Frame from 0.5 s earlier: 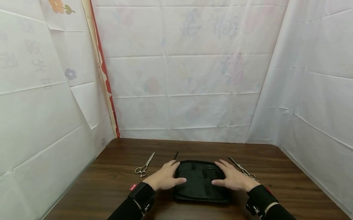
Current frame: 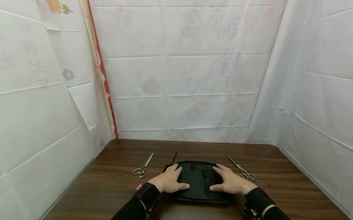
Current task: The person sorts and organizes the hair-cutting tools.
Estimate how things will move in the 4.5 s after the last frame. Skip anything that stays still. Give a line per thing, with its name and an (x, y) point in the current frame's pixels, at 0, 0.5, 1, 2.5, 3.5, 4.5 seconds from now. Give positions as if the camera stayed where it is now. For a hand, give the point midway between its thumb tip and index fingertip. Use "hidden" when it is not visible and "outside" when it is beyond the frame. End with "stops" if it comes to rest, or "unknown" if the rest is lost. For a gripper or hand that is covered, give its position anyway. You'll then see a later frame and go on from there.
left hand: (180, 177) (184, 180) (184, 182) (182, 187) stops

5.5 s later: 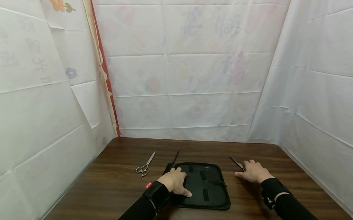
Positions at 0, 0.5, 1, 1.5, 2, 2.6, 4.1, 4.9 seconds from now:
silver thinning scissors: (242, 167) (241, 168) (241, 169) (241, 170) (240, 172) (240, 171) (237, 168) (226, 168)

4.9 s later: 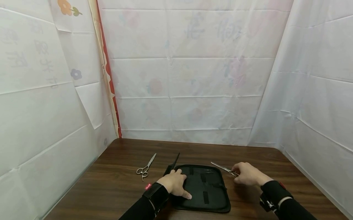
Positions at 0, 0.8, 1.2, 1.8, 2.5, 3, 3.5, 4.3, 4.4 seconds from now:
silver thinning scissors: (227, 170) (223, 173) (221, 175) (221, 178) (222, 179) (222, 178) (221, 179) (218, 178) (218, 178)
right hand: (230, 178) (226, 181) (226, 182) (226, 184) (227, 185) (227, 184) (224, 184) stops

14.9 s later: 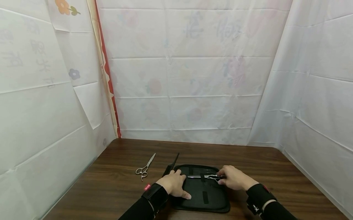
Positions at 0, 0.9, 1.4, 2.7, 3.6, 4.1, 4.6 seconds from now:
right hand: (213, 181) (211, 181) (211, 182) (210, 182) (205, 182) stops

